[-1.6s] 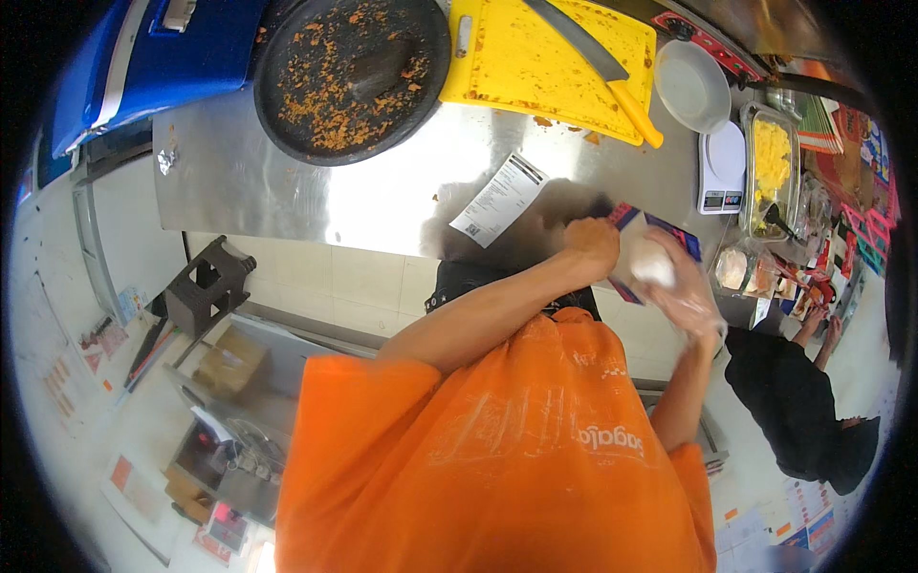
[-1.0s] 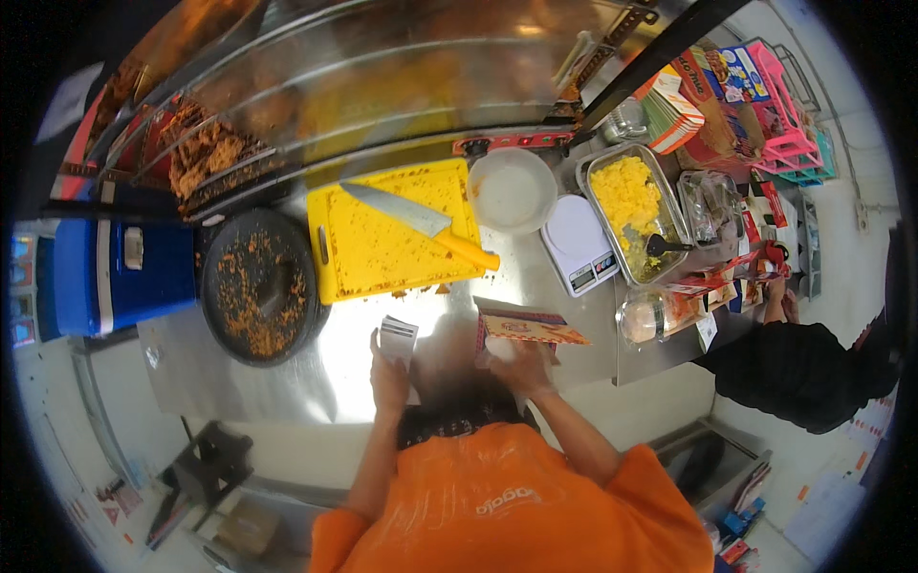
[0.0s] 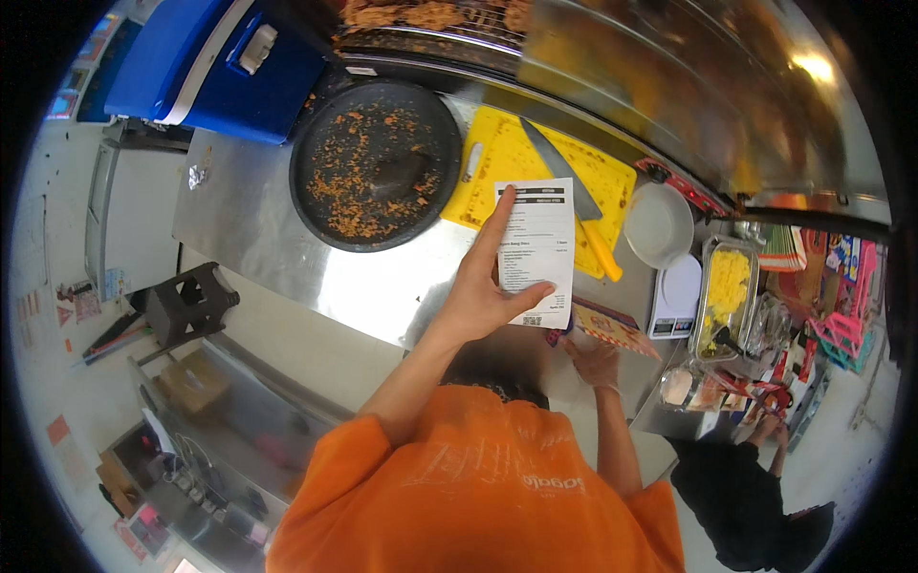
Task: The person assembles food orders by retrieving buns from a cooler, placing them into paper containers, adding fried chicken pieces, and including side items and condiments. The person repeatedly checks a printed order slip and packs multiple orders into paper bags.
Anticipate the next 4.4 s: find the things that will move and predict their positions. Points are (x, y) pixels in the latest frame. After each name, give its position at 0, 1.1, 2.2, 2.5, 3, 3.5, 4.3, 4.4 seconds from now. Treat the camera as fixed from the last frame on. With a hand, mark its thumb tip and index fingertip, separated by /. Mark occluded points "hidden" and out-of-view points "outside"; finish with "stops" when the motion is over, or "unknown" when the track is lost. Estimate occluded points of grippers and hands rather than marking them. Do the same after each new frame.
white printed order slip: (535, 252) (544, 296) (556, 257) (542, 264) (538, 288) (574, 270) (697, 268) (689, 270)
blue and orange paper food box: (608, 328) (597, 334) (834, 257) (830, 246) (823, 244) (829, 248) hidden hidden
white paper-wrapped bun: hidden (611, 390) (632, 372) stops
left hand: (546, 291)/(509, 189) (527, 316)/(554, 304) (563, 301)/(573, 260) (554, 302)/(555, 266) (559, 315)/(552, 281) (590, 308)/(577, 259) (703, 350)/(719, 226) (694, 355)/(707, 228)
right hand: (562, 338)/(594, 316) (602, 392)/(607, 371) (841, 269)/(844, 260) (843, 259)/(844, 246) (814, 264)/(815, 262) (813, 245)/(814, 248) (824, 245)/(828, 238) (833, 264)/(838, 256)

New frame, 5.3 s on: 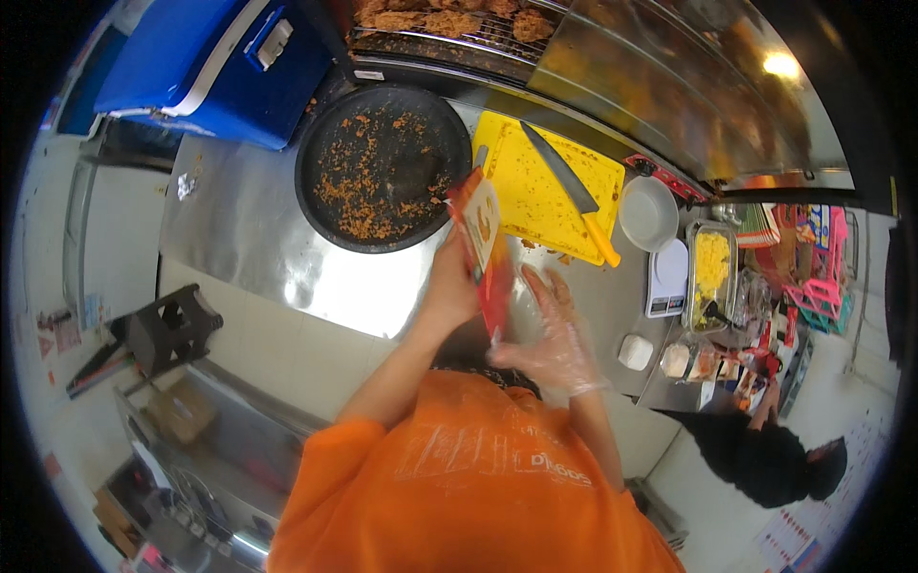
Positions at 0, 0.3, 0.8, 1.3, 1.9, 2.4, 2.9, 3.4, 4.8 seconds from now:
white printed order slip: (498, 296) (451, 306) (509, 197) (443, 300) (458, 320) (318, 277) (300, 268) (296, 275) (291, 266)
white paper-wrapped bun: (634, 351) (634, 351) (634, 351) (634, 351) (544, 300) hidden hidden hidden hidden
red paper food box: (483, 251) (495, 231) (541, 281) (526, 275) (556, 283) (496, 280) stops
left hand: (494, 265)/(489, 226) (457, 254)/(459, 232) (510, 258)/(502, 216) (475, 265)/(465, 260) (508, 305)/(501, 299) (322, 282)/(329, 248) (299, 283)/(305, 256) (297, 287)/(302, 261) (289, 267)/(287, 238)
right hand: (508, 316)/(528, 267) (538, 280)/(539, 271) (559, 321)/(561, 308) (624, 335)/(642, 327) (521, 298)/(531, 296) outside outside (478, 13)/(492, 7) (395, 214)/(391, 158)

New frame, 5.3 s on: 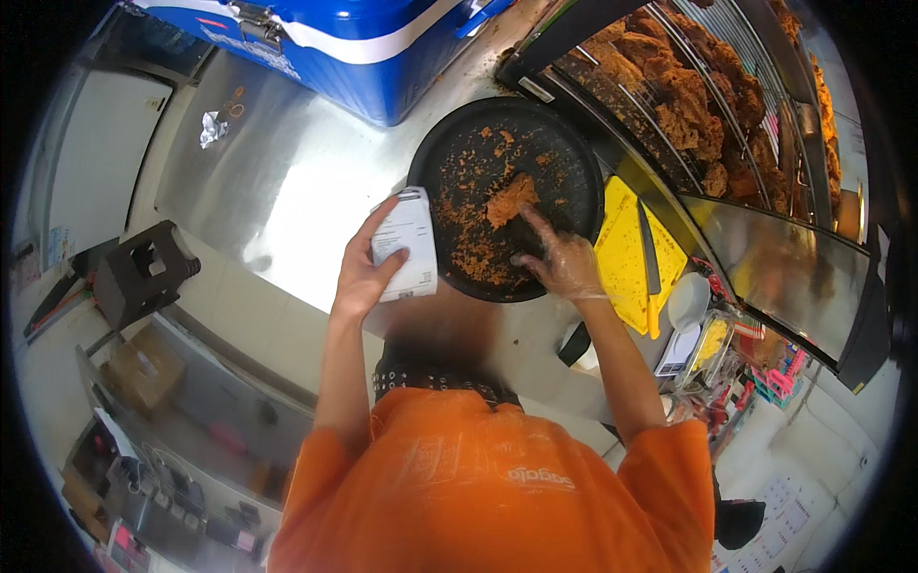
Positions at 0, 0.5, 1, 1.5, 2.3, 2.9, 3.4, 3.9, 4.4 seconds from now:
white printed order slip: (406, 244) (393, 245) (400, 234) (417, 244) (489, 379) (539, 391) (550, 409) (550, 415) (547, 406)
red paper food box: (581, 348) (581, 348) (581, 348) (581, 348) (581, 348) (603, 357) stops
fried chicken piece: (511, 199) (511, 197) (511, 197) (511, 197) (569, 390) (625, 365) (635, 378) stops
dark stone pestle: hidden (525, 196) (504, 197) (556, 178) (577, 192) stops
black plastic scoop: hidden hidden hidden hidden hidden (704, 385) (686, 372) (686, 355) (695, 370)
left hand: (404, 256)/(395, 200) (388, 269)/(376, 202) (397, 263)/(386, 183) (404, 283)/(399, 188) (531, 342)/(518, 331) (560, 358)/(552, 352) (564, 383)/(558, 372) (559, 392)/(550, 380) (560, 380)/(548, 369)
right hand: (529, 259)/(536, 210) (515, 207)/(529, 172) (499, 209)/(512, 176) (548, 196)/(558, 163) (559, 387)/(558, 362) (615, 352)/(622, 350) (692, 369)/(692, 365) (679, 358)/(693, 347) (684, 373)/(688, 363)

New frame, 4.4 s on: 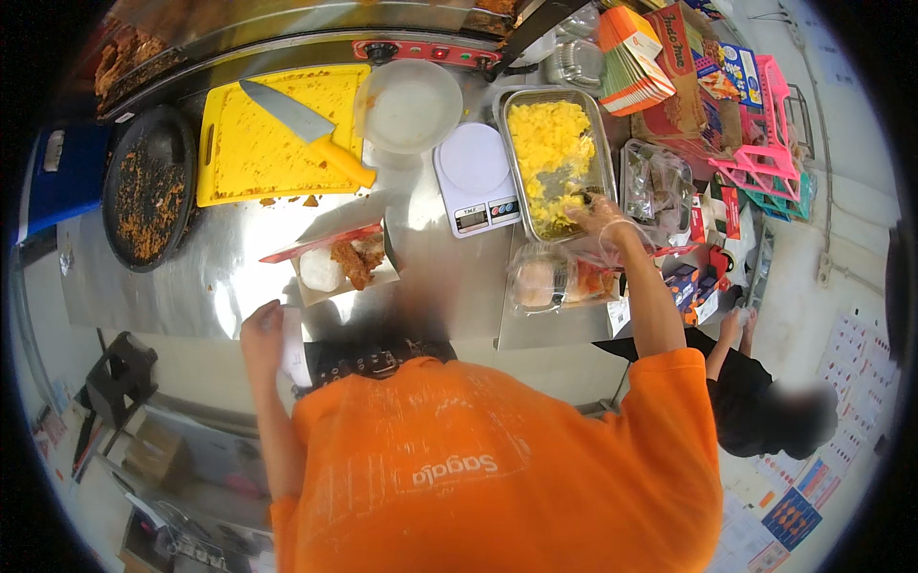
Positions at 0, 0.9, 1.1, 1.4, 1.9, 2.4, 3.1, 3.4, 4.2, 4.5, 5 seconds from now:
white printed order slip: (294, 344) (314, 309) (318, 307) (317, 312) (275, 328) (467, 284) (353, 331) (300, 307) (340, 305) stops
red paper food box: (336, 261) (363, 250) (372, 242) (379, 246) (352, 234) stops
black plastic scoop: (585, 201) (368, 258) (339, 246) (325, 255) (591, 197) (577, 203) stops
small clear packet of dark condiment: hidden hidden hidden hidden hidden (652, 186) (453, 204) (332, 230) (447, 255) hidden hidden
left hand: (280, 307)/(276, 301) (323, 265)/(302, 268) (326, 269)/(312, 265) (321, 272)/(318, 268) (277, 323)/(285, 279) (481, 330)/(439, 220) (386, 381)/(313, 283) (313, 335)/(276, 275) (577, 313)/(566, 305) (642, 302)/(636, 303) (673, 276)/(671, 278)
right hand: (567, 213)/(579, 198) (369, 270)/(382, 264) (325, 253)/(342, 238) (323, 270)/(346, 238) (581, 212)/(591, 212) (634, 190)/(648, 181) (359, 303)/(352, 280) (344, 284)/(332, 261) (608, 213)/(624, 175) (763, 194)/(756, 188) (761, 223)/(755, 219)

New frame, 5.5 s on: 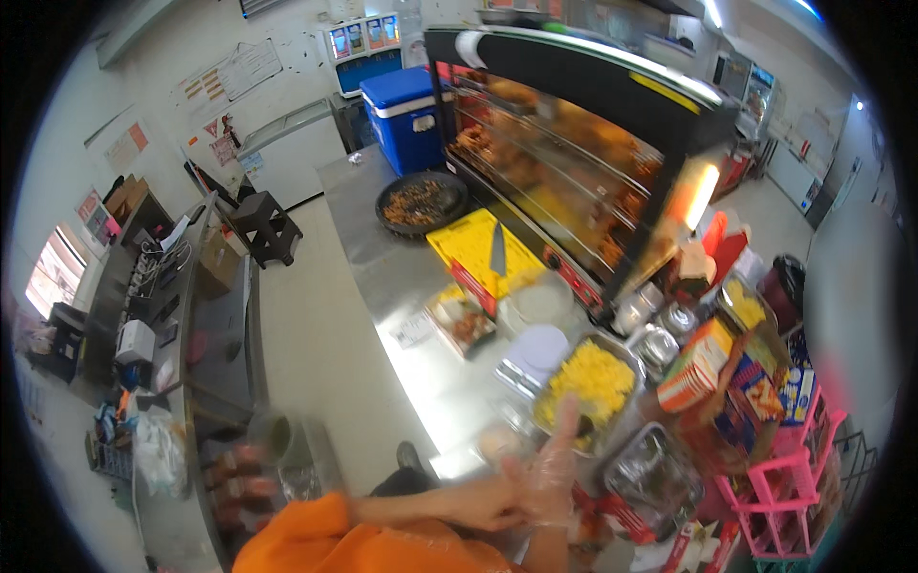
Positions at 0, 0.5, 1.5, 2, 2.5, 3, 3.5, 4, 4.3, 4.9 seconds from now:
left hand: (523, 528)/(531, 515) (341, 327)/(349, 328) (272, 234)/(271, 237) (305, 171)/(304, 174) (373, 109)/(375, 105) (416, 81)/(420, 78) (426, 71)/(428, 73) (422, 68)/(423, 69) (423, 64)/(425, 66) (430, 65)/(430, 64)
right hand: (513, 448)/(580, 402) (503, 249)/(517, 253) (447, 126)/(458, 130) (373, 83)/(376, 82) (387, 87)/(389, 85) (422, 72)/(426, 73) (432, 69)/(433, 73) (430, 68)/(430, 67) (424, 67)/(423, 59) (432, 56)/(436, 54)

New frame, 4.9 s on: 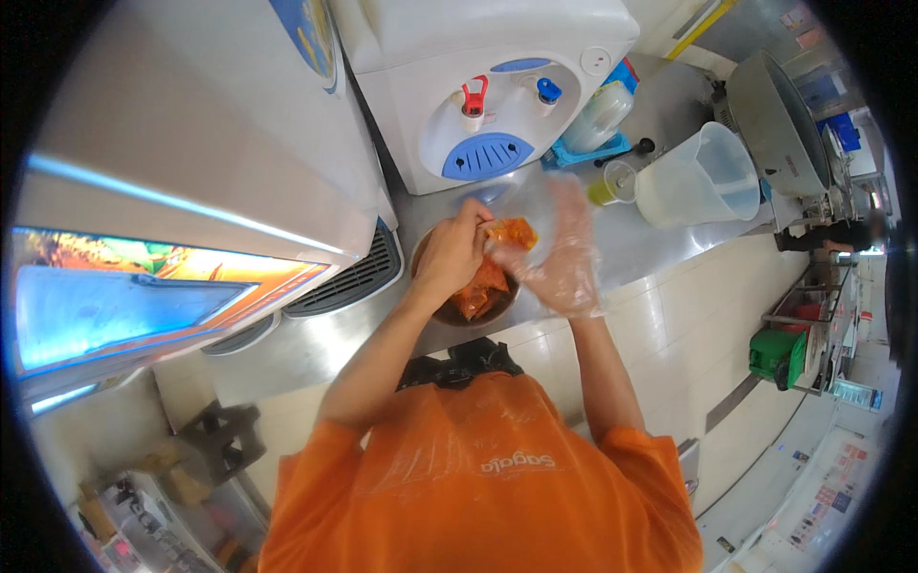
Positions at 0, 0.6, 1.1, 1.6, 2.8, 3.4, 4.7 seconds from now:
strip of orange sauce sachets: (498, 241) (488, 281) (496, 281) (472, 273) (468, 264) stops
single orange sauce sachet: hidden hidden hidden hidden (521, 333) (495, 311) (333, 429)
left hand: (487, 229)/(487, 216) (525, 260)/(507, 253) (514, 270)/(509, 266) (505, 238)/(510, 241) (533, 311)/(526, 307) (511, 321)/(509, 311) (326, 435)/(327, 425)
right hand: (518, 223)/(543, 195) (536, 254)/(527, 255) (519, 258)/(513, 271) (532, 262)/(533, 251) (531, 306)/(537, 308) (537, 315)/(541, 319) (335, 375)/(344, 378)

